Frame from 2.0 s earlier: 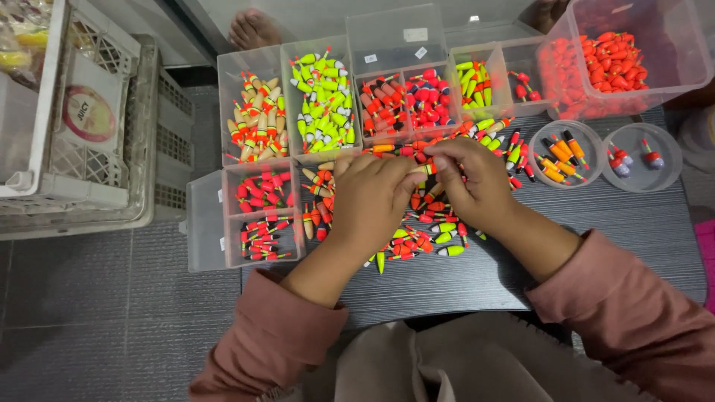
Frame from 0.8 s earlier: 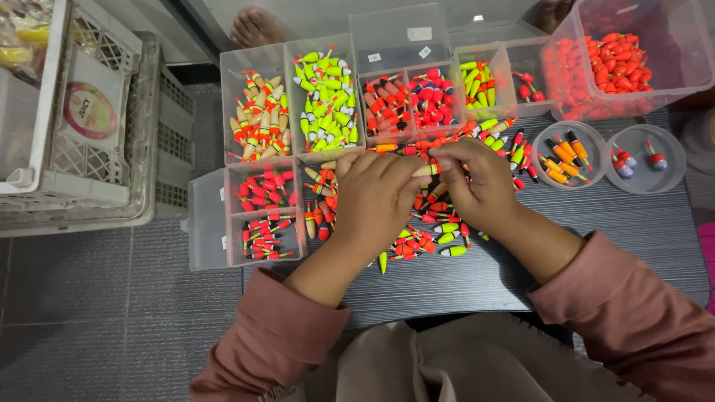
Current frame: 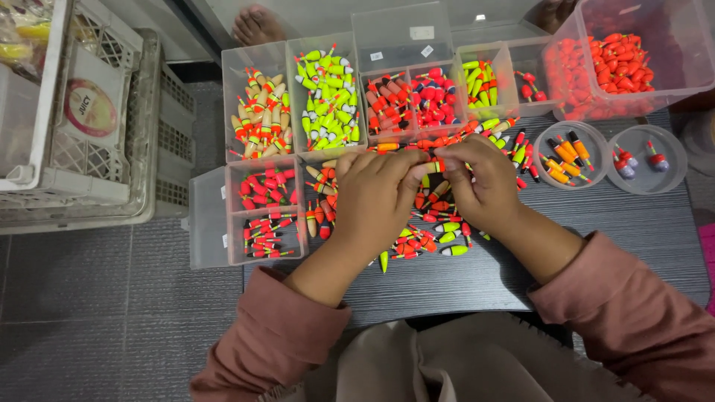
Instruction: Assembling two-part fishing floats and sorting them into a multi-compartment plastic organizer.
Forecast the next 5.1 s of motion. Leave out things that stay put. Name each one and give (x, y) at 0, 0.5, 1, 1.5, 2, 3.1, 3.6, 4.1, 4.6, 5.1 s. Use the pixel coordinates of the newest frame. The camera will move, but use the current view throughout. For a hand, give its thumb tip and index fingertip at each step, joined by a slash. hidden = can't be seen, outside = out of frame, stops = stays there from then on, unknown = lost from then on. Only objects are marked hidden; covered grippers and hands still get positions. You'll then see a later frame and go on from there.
left hand: (424, 170)/(424, 157) (423, 174)/(425, 167) (426, 179)/(423, 169) (264, 138)/(249, 131) (321, 134)/(281, 129) (413, 182)/(411, 173) (407, 178)/(414, 165) (419, 175)/(417, 166) (417, 171)/(416, 175) (417, 168)/(415, 181)
right hand: (451, 157)/(439, 149) (450, 153)/(435, 145) (449, 156)/(437, 144) (434, 158)/(431, 137) (432, 162)/(427, 144) (436, 177)/(434, 161) (433, 169)/(432, 169) (435, 170)/(436, 169) (439, 165)/(439, 172) (439, 165)/(441, 174)

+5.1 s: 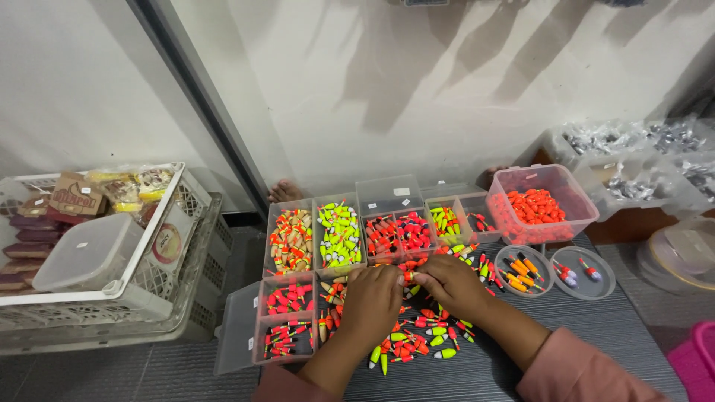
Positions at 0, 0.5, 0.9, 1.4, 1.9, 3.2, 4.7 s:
left hand: (400, 277)/(400, 288) (397, 278)/(399, 288) (398, 278)/(401, 289) (399, 280)/(396, 281) (310, 264)/(307, 268) (329, 291)/(333, 290) (386, 280)/(380, 277)
right hand: (417, 276)/(421, 284) (417, 275)/(418, 280) (417, 276)/(417, 278) (417, 278)/(416, 274) (417, 275)/(410, 271) (414, 277)/(408, 278) (408, 286)/(408, 269)

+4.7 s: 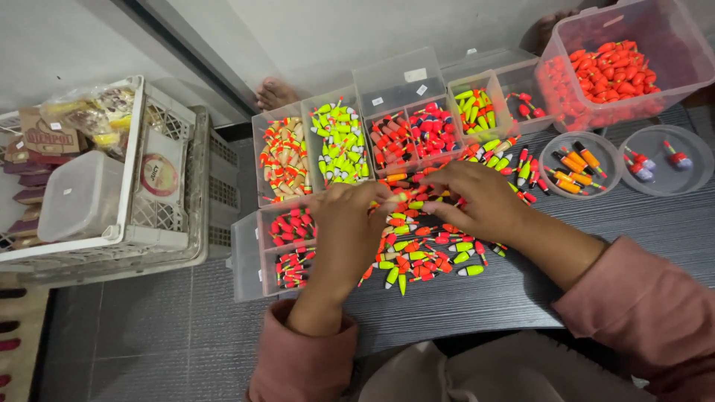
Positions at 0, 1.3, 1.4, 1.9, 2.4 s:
tan float with orange and yellow bands: (394, 200) (414, 202) stops
left hand: (397, 203)/(389, 199) (420, 210)/(414, 203) (417, 207)/(415, 196) (419, 210)/(413, 205) (418, 209)/(414, 211)
right hand: (425, 207)/(424, 185) (433, 198)/(432, 204) stops

